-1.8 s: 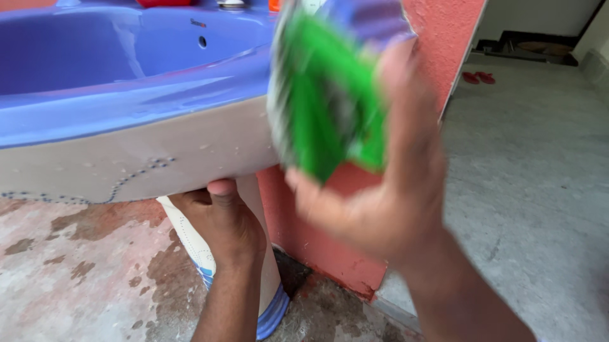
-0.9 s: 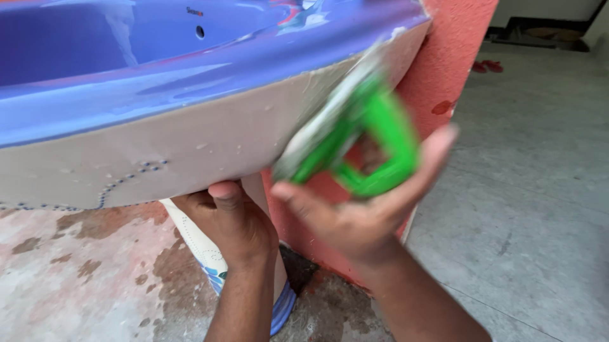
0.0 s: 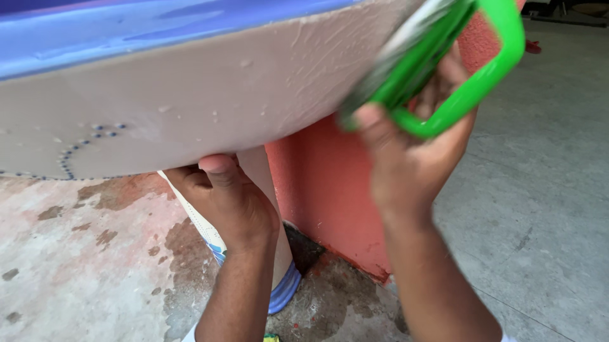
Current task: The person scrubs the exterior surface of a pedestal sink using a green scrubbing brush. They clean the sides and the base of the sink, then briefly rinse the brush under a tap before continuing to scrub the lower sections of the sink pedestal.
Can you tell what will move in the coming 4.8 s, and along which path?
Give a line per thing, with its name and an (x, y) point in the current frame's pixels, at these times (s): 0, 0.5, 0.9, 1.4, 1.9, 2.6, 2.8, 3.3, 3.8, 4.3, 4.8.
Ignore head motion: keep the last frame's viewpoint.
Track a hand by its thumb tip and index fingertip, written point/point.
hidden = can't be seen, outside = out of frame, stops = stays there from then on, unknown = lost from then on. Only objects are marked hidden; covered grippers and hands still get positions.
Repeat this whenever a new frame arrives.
green scrubbing brush: (433, 59) (428, 71) (422, 71) (416, 82) (435, 68) (484, 14) (385, 108) (332, 140) (296, 155) (339, 145) (324, 136)
left hand: (211, 165)/(195, 138) (194, 173)/(171, 132) (192, 170)/(166, 130) (201, 167)/(180, 130) (220, 168)/(200, 119) (228, 172)/(211, 126) (234, 172)/(205, 133) (301, 243)/(247, 186) (337, 201)/(314, 180) (351, 194)/(337, 167) (208, 193)/(44, 217)
right hand: (371, 114)/(433, 63) (384, 100)/(503, 57) (383, 102)/(509, 63) (348, 129)/(497, 74) (366, 116)/(527, 25) (396, 86)/(579, 27) (317, 159)/(473, 111) (286, 181)/(388, 166) (298, 179)/(335, 135) (325, 161)/(359, 110) (283, 170)/(379, 118)

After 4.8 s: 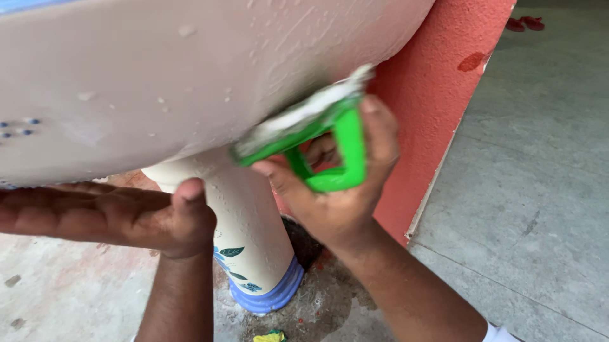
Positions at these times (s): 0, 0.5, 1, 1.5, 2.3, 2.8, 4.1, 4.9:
green scrubbing brush: (312, 131) (324, 128) (357, 104) (373, 93) (377, 92) (391, 87) (350, 113) (276, 182)
left hand: (196, 195)/(19, 227) (249, 150)/(53, 201) (245, 149)/(56, 202) (243, 149)/(55, 208) (245, 150)/(51, 209) (246, 149)/(64, 209) (248, 152)/(66, 209) (200, 160)/(82, 193)
right hand: (271, 169)/(370, 110) (289, 153)/(363, 97) (317, 126)/(394, 90) (332, 100)/(406, 64) (339, 106)/(406, 81) (356, 88)/(403, 73) (376, 97)/(373, 87) (272, 177)/(272, 158)

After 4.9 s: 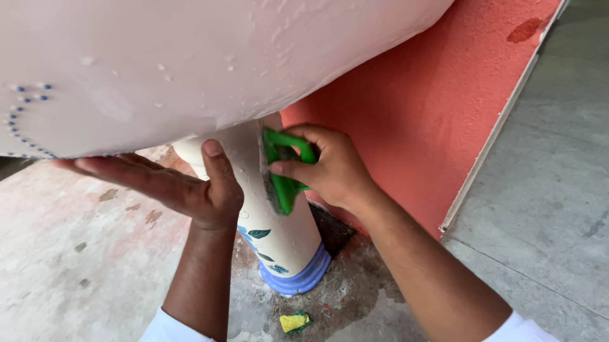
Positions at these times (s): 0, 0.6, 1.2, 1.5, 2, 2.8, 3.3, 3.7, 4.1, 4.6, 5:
green scrubbing brush: (283, 169) (280, 140) (292, 128) (293, 129) (284, 143) (289, 146) (270, 157) (261, 82) (308, 44) (388, 1) (386, 14)
left hand: (208, 146)/(97, 175) (284, 164)/(248, 134) (233, 149)/(175, 147) (195, 134)/(85, 146) (232, 133)/(112, 126) (220, 132)/(90, 138) (93, 173)/(92, 128) (112, 171)/(92, 128) (129, 159)/(89, 133) (112, 168)/(77, 140) (108, 169)/(73, 148)
right hand: (278, 164)/(280, 145) (281, 117)/(280, 108) (292, 128)/(295, 97) (305, 108)/(289, 95) (292, 121)/(279, 104) (281, 136)/(277, 119) (266, 169)/(287, 122) (262, 122)/(311, 62) (262, 102)/(359, 21) (351, 42)/outside (359, 45)/outside

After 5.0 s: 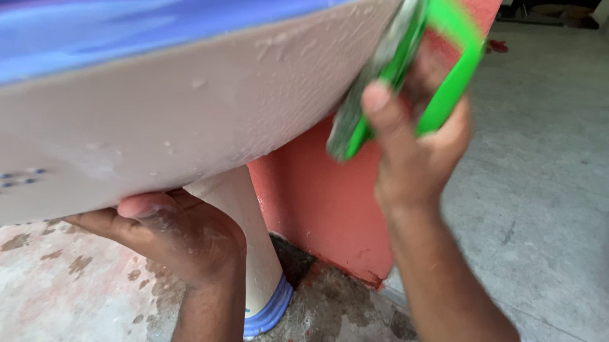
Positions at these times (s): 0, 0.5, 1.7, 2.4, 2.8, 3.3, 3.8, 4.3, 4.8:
green scrubbing brush: (402, 71) (404, 87) (243, 187) (232, 182) (177, 206) (164, 208) (227, 194) (232, 202) (267, 222)
left hand: (135, 215)/(53, 189) (138, 222)/(60, 190) (180, 169)/(100, 171) (156, 170)/(114, 157) (89, 198)/(115, 141) (55, 210)/(124, 142) (128, 177)/(165, 154) (174, 182)/(181, 174) (182, 205)/(192, 190)
right hand: (386, 96)/(409, 54) (371, 103)/(420, 57) (215, 202)/(240, 154) (203, 202)/(227, 158) (168, 215)/(171, 193) (183, 216)/(152, 202) (230, 219)/(213, 201) (225, 225)/(236, 195) (252, 238)/(282, 205)

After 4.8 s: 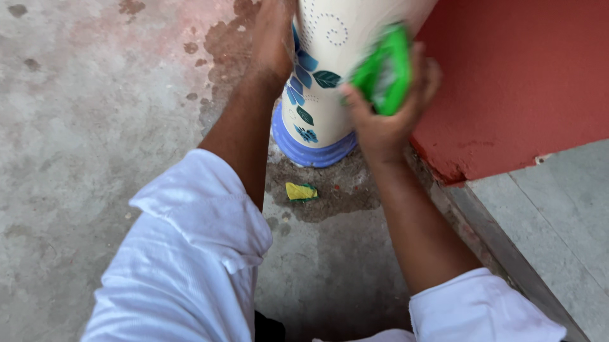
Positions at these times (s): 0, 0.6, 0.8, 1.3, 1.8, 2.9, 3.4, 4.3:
green scrubbing brush: (383, 71) (375, 123) (383, 108) (515, 28) outside hidden hidden hidden
left hand: outside (278, 6)/(279, 3) outside outside unknown
right hand: (349, 86)/(420, 54) (363, 126)/(385, 117) (374, 110)/(388, 101) (467, 66)/(543, 6) outside unknown

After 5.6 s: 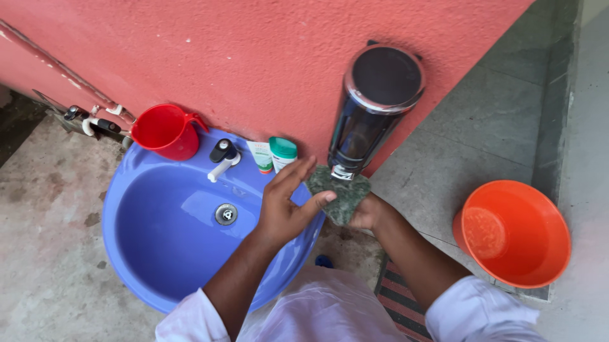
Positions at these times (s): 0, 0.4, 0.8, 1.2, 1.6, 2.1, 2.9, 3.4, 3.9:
green scrubbing brush: (340, 193) (295, 217) (199, 251) (138, 262) (130, 226) (129, 216) (137, 203) (161, 175) (161, 166)
black tap knob: (72, 112) (72, 112) (72, 112) (72, 112) (72, 112) (72, 112) (72, 112) (97, 142) (125, 147)
left hand: (330, 195)/(311, 159) (216, 249)/(212, 230) (77, 327)/(81, 305) outside/(15, 320) (9, 305)/(13, 288) (4, 266)/(16, 252) (84, 189)/(90, 180) (122, 145)/(124, 136) (133, 149)/(134, 144)
right hand: (327, 179)/(317, 185) (292, 206)/(278, 207) (194, 242)/(175, 243) (133, 249)/(118, 248) (129, 221)/(116, 227) (130, 215)/(119, 216) (137, 202)/(129, 203) (161, 173)/(157, 173) (161, 162)/(154, 161)

